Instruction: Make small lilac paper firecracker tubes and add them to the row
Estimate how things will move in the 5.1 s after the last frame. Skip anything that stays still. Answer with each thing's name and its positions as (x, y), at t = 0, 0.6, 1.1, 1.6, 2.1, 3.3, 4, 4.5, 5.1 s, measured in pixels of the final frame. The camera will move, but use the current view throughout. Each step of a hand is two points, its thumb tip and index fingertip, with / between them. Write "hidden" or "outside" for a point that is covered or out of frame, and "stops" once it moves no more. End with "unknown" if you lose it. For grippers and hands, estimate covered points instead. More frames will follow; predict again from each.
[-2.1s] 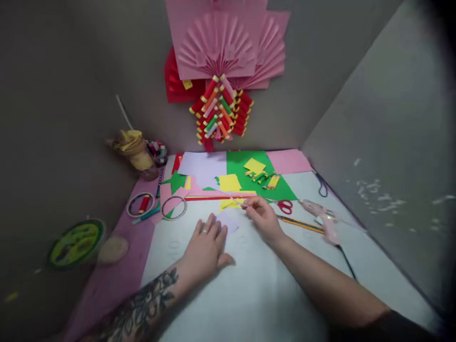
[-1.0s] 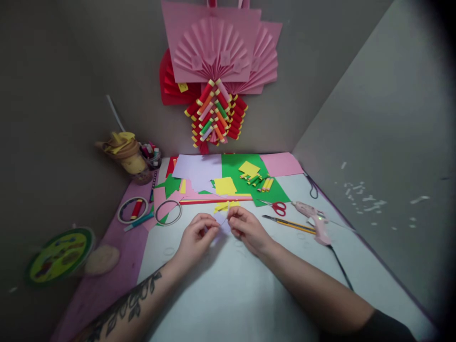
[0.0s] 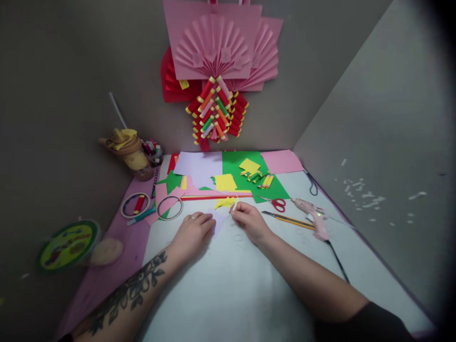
short white tape strip: (234, 206) (222, 223) (219, 228) stops
right hand: (231, 213)/(234, 215) (221, 231)/(222, 233) stops

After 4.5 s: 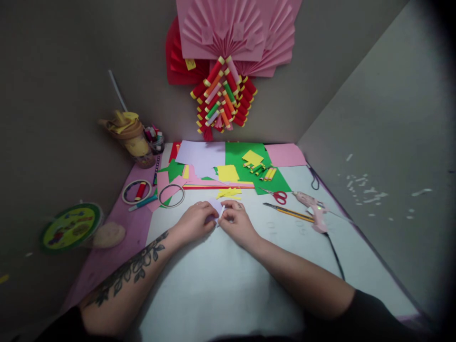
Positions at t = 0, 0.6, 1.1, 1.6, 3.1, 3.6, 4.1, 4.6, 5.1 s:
right hand: (222, 220)/(221, 223) (222, 219)/(221, 223) (222, 219)/(222, 223) (223, 218)/(222, 222) (224, 218)/(223, 222) (223, 218)/(222, 222) (224, 219)/(222, 222) (229, 214)/(222, 211) (228, 207)/(226, 210)

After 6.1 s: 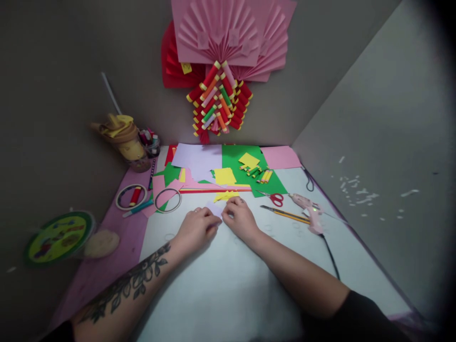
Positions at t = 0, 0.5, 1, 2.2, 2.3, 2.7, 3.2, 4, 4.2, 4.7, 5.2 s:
thin roll of double-sided tape: (167, 200) (167, 200) (167, 200) (167, 200) (167, 200) (167, 200) (167, 200) (167, 200) (167, 200) (169, 198) (172, 176)
left hand: (215, 226)/(221, 223) (219, 225)/(221, 227) (219, 225)/(220, 227) (214, 216)/(202, 194) (214, 214)/(207, 199) (221, 218)/(217, 219) (216, 218)/(210, 227) unknown
right hand: (226, 212)/(224, 215) (235, 213)/(227, 211) (229, 210)/(226, 207) (229, 205)/(230, 207) (228, 206)/(230, 208) (218, 212)/(225, 201) (227, 208)/(234, 200) (226, 209)/(228, 207) (225, 214)/(223, 202) (222, 213)/(219, 201) (217, 230)/(210, 227)

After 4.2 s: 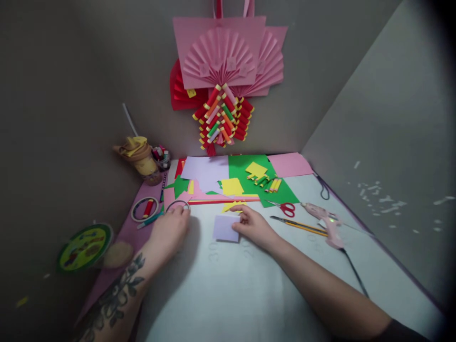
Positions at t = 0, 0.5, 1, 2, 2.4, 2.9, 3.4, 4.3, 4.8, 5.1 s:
thin roll of double-sided tape: (178, 210) (179, 209) (181, 189) (221, 223) (223, 225) (219, 218) (187, 209) (184, 213) stops
short white tape strip: hidden hidden hidden hidden hidden hidden (245, 206) (241, 218) stops
left hand: (184, 226)/(189, 219) (179, 217)/(179, 218) (182, 199)/(180, 203) (222, 236)/(221, 239) (223, 236)/(227, 233) (216, 229)/(219, 230) (190, 214)/(191, 212) (219, 227)/(218, 222) (220, 227)/(220, 221) (218, 228)/(220, 232)
right hand: (233, 225)/(231, 213) (230, 224)/(227, 212) (225, 242)/(218, 238) (235, 229)/(231, 227) (236, 227)/(232, 228) (248, 223)/(245, 224) (250, 209)/(250, 210) (241, 217)/(249, 218) stops

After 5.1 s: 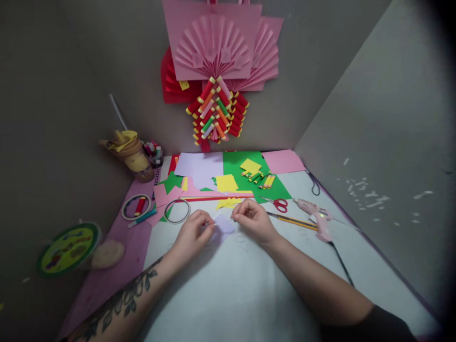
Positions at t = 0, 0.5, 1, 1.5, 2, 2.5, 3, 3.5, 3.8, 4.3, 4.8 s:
short white tape strip: (232, 215) (232, 212) (247, 201) (230, 222) (224, 231) stops
left hand: (212, 225)/(214, 229) (218, 228)/(220, 230) (220, 249)/(225, 227) (213, 233)/(218, 235) (214, 238)/(217, 238) (213, 237)/(217, 237) (211, 240)/(217, 237) (211, 240)/(217, 237) (212, 239)/(217, 237) (214, 238)/(217, 237) (213, 237)/(222, 235)
right hand: (234, 215)/(241, 213) (226, 223)/(228, 222) (240, 204)/(244, 208) (227, 229)/(227, 230) (224, 235)/(225, 242) stops

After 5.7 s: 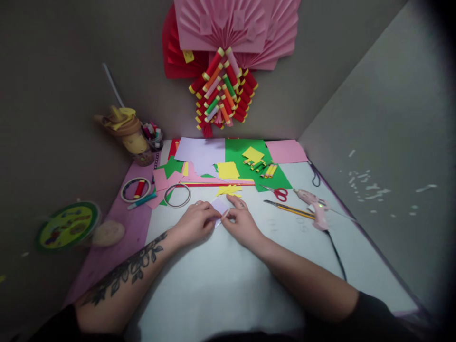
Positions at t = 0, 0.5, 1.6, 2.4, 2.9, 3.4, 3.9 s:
right hand: (225, 218)/(224, 223) (225, 219)/(223, 222) (227, 214)/(224, 213) (227, 214)/(226, 214) (228, 212)/(228, 215) (227, 213)/(227, 215) (231, 208)/(230, 209)

